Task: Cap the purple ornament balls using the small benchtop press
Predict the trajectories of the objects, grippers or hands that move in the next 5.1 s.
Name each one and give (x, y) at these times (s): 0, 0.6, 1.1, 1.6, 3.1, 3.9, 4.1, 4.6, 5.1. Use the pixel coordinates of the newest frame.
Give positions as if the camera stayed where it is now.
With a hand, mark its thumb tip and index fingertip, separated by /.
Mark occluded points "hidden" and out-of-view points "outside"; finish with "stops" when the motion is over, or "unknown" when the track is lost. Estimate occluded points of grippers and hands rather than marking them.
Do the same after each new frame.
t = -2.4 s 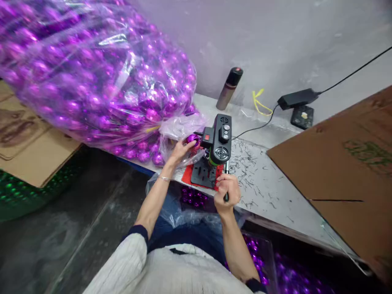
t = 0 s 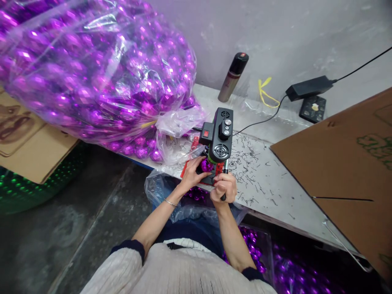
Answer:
purple ornament ball: hidden hidden hidden hidden (190, 161) (200, 161) (205, 163) (206, 165) (206, 166)
black press lever handle: (224, 189) (234, 187) (228, 188) (227, 188) (230, 189) (238, 184) (237, 186) (230, 189) (224, 189)
left hand: (211, 173)/(206, 157) (207, 182)/(202, 165) (194, 157)/(192, 150) unknown
right hand: (220, 186)/(213, 186) (229, 177)/(220, 182) (224, 179)/(217, 188) (223, 179)/(216, 186) (225, 178)/(219, 185) (232, 172)/(224, 179) (231, 174)/(223, 180) (225, 180)/(217, 183) (221, 184)/(215, 185)

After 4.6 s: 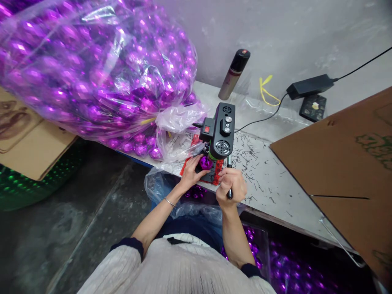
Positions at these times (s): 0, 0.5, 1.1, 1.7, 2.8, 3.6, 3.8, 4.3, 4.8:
purple ornament ball: hidden hidden hidden hidden hidden hidden (174, 135) (189, 158) (201, 160)
large plastic sack full of purple balls: (102, 75) (102, 75) (102, 75) (102, 75) (82, 64) (93, 67) stops
left hand: (210, 171)/(204, 156) (211, 171)/(205, 157) (210, 170)/(204, 155) (210, 171)/(204, 155) (130, 140)/(112, 140) (177, 148)/(184, 144) (178, 147)/(183, 143) (183, 157)/(188, 155) (206, 165)/(198, 154)
right hand: (224, 177)/(217, 181) (221, 182)/(214, 183) (220, 183)/(213, 183) (229, 176)/(219, 182) (227, 175)/(218, 182) (225, 175)/(217, 182) (225, 176)/(217, 183) (231, 171)/(222, 179) (228, 173)/(221, 180)

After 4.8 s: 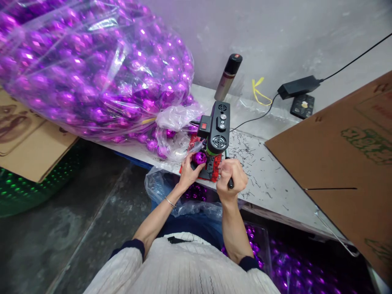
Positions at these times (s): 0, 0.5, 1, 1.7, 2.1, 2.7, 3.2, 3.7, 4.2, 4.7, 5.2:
purple ornament ball: (200, 158) (204, 161) (205, 161) (204, 161) (204, 161) (198, 190) hidden hidden hidden hidden hidden
purple ornament ball: hidden hidden hidden hidden hidden hidden hidden (176, 133) (184, 146) (194, 159) (200, 159)
black press lever handle: (230, 177) (229, 178) (224, 180) (222, 181) (219, 181) (228, 177) (226, 178) stops
left hand: (204, 163)/(197, 153) (209, 169)/(203, 153) (208, 169)/(202, 154) (207, 169)/(202, 154) (207, 169)/(202, 153) (201, 201)/(199, 180) (179, 142)/(183, 136) (180, 136)/(174, 130) (179, 140)/(187, 143) (192, 155)/(190, 151) (203, 164)/(196, 152)
right hand: (225, 166)/(218, 174) (225, 168)/(217, 175) (219, 172)/(214, 177) (219, 177)/(212, 179) (216, 177)/(210, 179) (225, 166)/(215, 169) (222, 169)/(215, 176) stops

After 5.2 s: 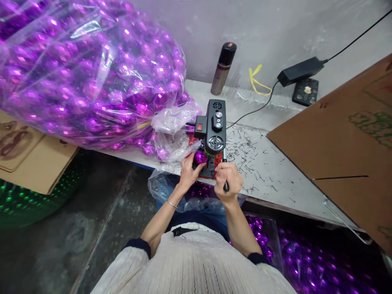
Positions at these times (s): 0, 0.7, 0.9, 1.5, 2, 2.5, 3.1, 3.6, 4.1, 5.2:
purple ornament ball: (200, 158) (203, 160) (204, 161) (205, 161) (204, 161) (202, 167) hidden hidden hidden hidden
black press lever handle: (225, 180) (223, 181) (222, 180) (222, 181) (218, 180) (230, 178) (229, 172) stops
large plastic sack full of purple balls: (92, 77) (92, 77) (92, 77) (92, 77) (92, 77) (92, 77) (92, 77) (92, 77) (92, 77) (55, 56)
clear plastic collection bag: (195, 194) (195, 194) (195, 194) (195, 194) (195, 194) (195, 194) (193, 193) (193, 194) (193, 201) (183, 196)
left hand: (204, 163)/(196, 151) (208, 167)/(201, 153) (209, 167)/(201, 153) (209, 167)/(201, 153) (209, 167)/(201, 153) (207, 179)/(199, 161) (197, 201)/(192, 193) (189, 215)/(185, 220) (182, 232)/(180, 231) (119, 137)/(102, 132)
right hand: (220, 170)/(215, 178) (218, 174)/(213, 178) (218, 176)/(212, 178) (217, 177)/(212, 178) (215, 177)/(210, 179) (225, 167)/(217, 175) (221, 186)/(234, 172) (217, 210)/(216, 206) (232, 225)/(232, 228) (163, 140)/(166, 133)

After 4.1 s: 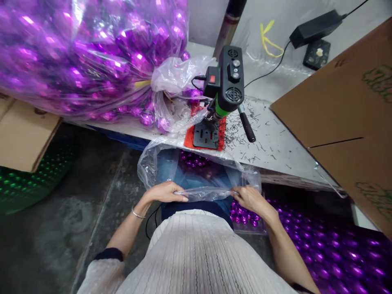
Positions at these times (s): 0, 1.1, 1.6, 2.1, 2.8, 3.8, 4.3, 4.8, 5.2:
purple ornament ball: hidden hidden hidden hidden hidden hidden (173, 109) (194, 137) (202, 131)
large plastic sack full of purple balls: (95, 56) outside outside outside outside outside stops
clear plastic collection bag: (196, 173) (192, 160) (192, 160) (192, 160) (192, 160) (206, 172) (208, 175) (204, 174) (204, 174)
left hand: (187, 200)/(184, 200) (111, 98)/(89, 93) (134, 54)/(120, 34) (120, 35)/(107, 11) (141, 40)/(131, 23) (191, 119)/(194, 109) (181, 116)/(172, 103) (194, 135)/(191, 133) (207, 138)/(199, 125)
right hand: (233, 192)/(232, 196) (164, 106)/(165, 100) unknown

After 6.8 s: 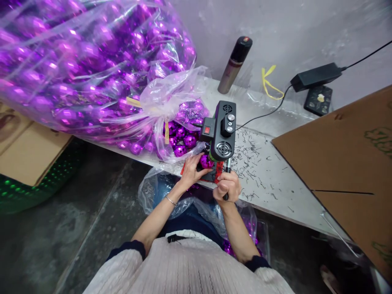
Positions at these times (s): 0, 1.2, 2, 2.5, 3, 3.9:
purple ornament ball: (206, 162) (197, 196) hidden hidden hidden hidden
purple ornament ball: hidden hidden (190, 140) (181, 133) (195, 158) (207, 162)
black press lever handle: (227, 188) (235, 188) (233, 188) (233, 187) (242, 184) (240, 186)
left hand: (210, 169)/(204, 154) (196, 205)/(191, 184) (190, 142)/(197, 139) (187, 142)/(184, 127) (197, 161)/(192, 150) (209, 170)/(205, 154)
right hand: (221, 185)/(216, 185) (228, 176)/(222, 183) (226, 176)/(220, 183) (227, 176)/(220, 183) (234, 171)/(227, 178) (231, 174)/(225, 180)

